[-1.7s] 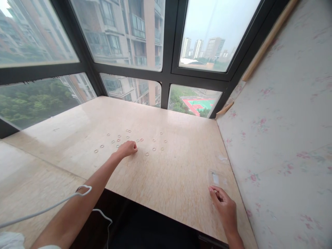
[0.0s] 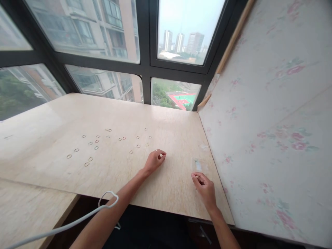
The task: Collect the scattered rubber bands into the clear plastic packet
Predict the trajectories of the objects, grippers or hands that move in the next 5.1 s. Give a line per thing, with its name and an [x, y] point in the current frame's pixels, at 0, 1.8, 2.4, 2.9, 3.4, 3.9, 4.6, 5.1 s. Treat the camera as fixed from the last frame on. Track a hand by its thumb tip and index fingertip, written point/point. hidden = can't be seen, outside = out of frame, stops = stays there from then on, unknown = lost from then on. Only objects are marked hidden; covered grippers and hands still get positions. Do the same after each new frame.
green rubber band: [120, 139] [117, 146] [141, 140] [201, 161] hidden hidden hidden hidden
left hand: [164, 156]/[166, 156] [150, 152]/[153, 148] [154, 152]/[154, 156] [156, 152]/[156, 153] [156, 151]/[156, 152] [156, 155]/[156, 156] [95, 150]/[97, 149] [93, 152]/[93, 154]
right hand: [192, 176]/[191, 176] [118, 147]/[119, 148] [139, 142]/[141, 141] [199, 157]/[201, 159] [196, 165]/[194, 165] [187, 176]/[186, 175] [185, 179]/[185, 178] [185, 179]/[185, 177]

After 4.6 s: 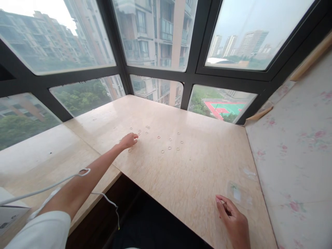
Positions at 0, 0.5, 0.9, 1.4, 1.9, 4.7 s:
green rubber band: [137, 140] [137, 141] [144, 141] [190, 151] [238, 182] hidden
left hand: [138, 140]/[139, 140] [136, 141]/[136, 143] [143, 141]/[143, 141] [192, 152]/[191, 152] [238, 180]/[241, 182] unknown
right hand: [218, 201]/[217, 199] [217, 200]/[216, 199] [216, 200]/[214, 199] [216, 200]/[211, 197] [217, 199]/[213, 197] [152, 133]/[153, 132]

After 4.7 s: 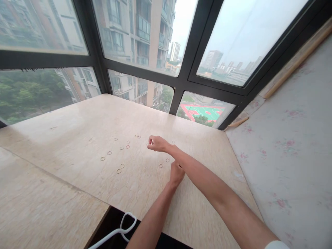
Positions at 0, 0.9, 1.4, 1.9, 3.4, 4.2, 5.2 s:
green rubber band: [149, 145] [248, 190] hidden hidden hidden hidden hidden
green rubber band: [122, 148] [122, 148] [122, 148] [122, 148] [122, 152] [142, 149] [235, 188]
right hand: [150, 147]/[150, 145] [250, 186]/[246, 187] [248, 192]/[242, 188] [228, 211]/[222, 207] [229, 212]/[224, 207] [230, 212]/[224, 208] [233, 209]/[225, 203]

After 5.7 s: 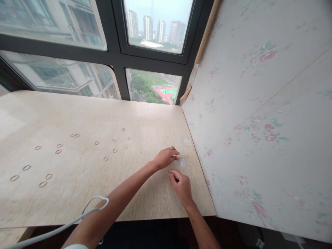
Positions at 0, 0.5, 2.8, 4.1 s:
dark rubber band: [26, 167] [26, 167] [76, 161] [189, 160]
left hand: [178, 158]/[180, 156] [144, 155]/[145, 158] unknown
right hand: [171, 174]/[167, 173] [170, 175]/[167, 174] [73, 163]/[75, 161] [189, 159]/[188, 161]

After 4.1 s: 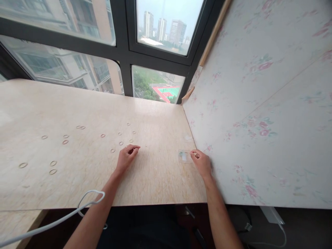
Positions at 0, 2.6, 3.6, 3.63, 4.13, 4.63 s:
dark rubber band: [82, 128] [88, 130] [188, 148] [188, 148] hidden hidden
left hand: [137, 149]/[140, 149] [88, 129]/[89, 131] [189, 147]/[191, 148] [189, 147]/[191, 148] [181, 141]/[183, 141] [147, 153]/[150, 153]

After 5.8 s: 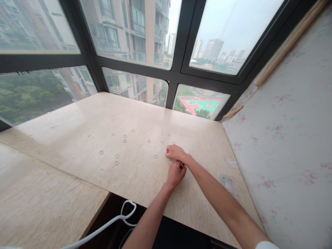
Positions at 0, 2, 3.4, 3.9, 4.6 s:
small rubber band: [174, 142] [174, 142] [197, 150] [236, 173] [228, 176]
left hand: [183, 166]/[185, 169] [186, 166]/[189, 166] [201, 149]/[201, 151] [238, 173]/[240, 176] [230, 176]/[231, 179]
right hand: [168, 155]/[167, 155] [228, 197]/[222, 201] [227, 194]/[227, 207] [230, 192]/[228, 204] [232, 192]/[229, 203]

